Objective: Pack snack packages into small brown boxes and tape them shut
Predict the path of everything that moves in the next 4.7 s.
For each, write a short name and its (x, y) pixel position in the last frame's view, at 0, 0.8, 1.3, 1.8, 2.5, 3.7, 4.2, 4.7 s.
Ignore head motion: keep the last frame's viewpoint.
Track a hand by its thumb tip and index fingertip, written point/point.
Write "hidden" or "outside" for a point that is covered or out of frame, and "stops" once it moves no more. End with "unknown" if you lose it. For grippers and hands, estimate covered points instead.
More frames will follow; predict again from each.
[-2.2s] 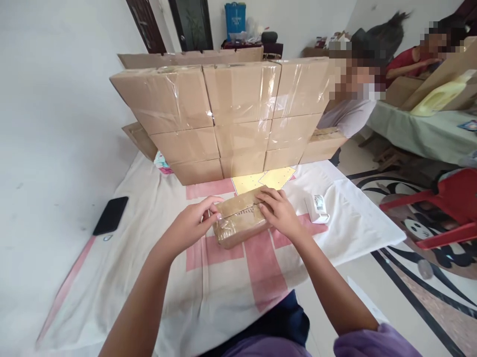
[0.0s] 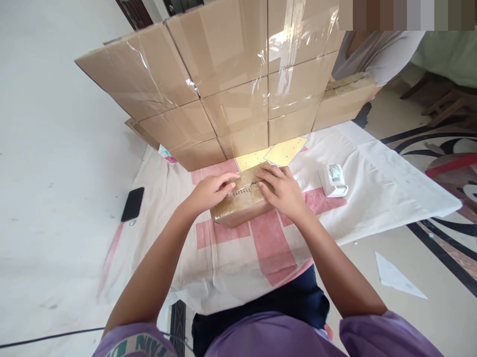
small brown cardboard box: (242, 199) (243, 194) (236, 202) (238, 200) (289, 238) (353, 128) stops
small brown cardboard box with printed flap: hidden hidden hidden hidden hidden (137, 132) (149, 128) (148, 125)
pink, white and blue snack package: (167, 155) (167, 155) (167, 155) (167, 155) (167, 155) (167, 155) (164, 146) (162, 142)
left hand: (233, 183)/(240, 179) (234, 197)/(236, 177) unknown
right hand: (261, 184)/(255, 175) (260, 185)/(253, 176) (262, 184)/(255, 178) (268, 189)/(263, 166) (344, 279)/(345, 225) (187, 170)/(182, 160) (168, 157)/(164, 150) (166, 153)/(167, 155)

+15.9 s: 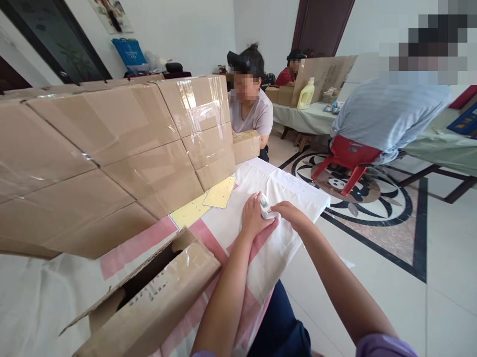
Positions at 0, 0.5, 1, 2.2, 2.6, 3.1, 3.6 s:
small brown cardboard box with printed flap: (149, 299) (149, 299) (149, 299) (149, 299) (149, 299) (156, 307) (152, 293)
strip of clear tape: hidden hidden hidden (274, 218) (272, 225) (152, 279) (145, 284)
left hand: (273, 218)/(261, 192) (274, 217)/(262, 192) (272, 218)/(261, 193) (278, 221)/(278, 224) (271, 230)/(274, 232) (123, 297)/(130, 296) (104, 306)/(112, 287)
right hand: (271, 209)/(274, 213) (269, 216)/(275, 222) unknown

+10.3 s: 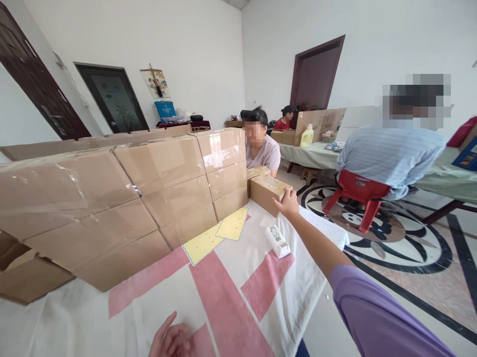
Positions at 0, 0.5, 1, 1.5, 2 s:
right hand: (274, 198)/(285, 188) (257, 210)/(261, 203) (54, 351)/(70, 327) (41, 292)/(44, 277) (55, 278)/(57, 261)

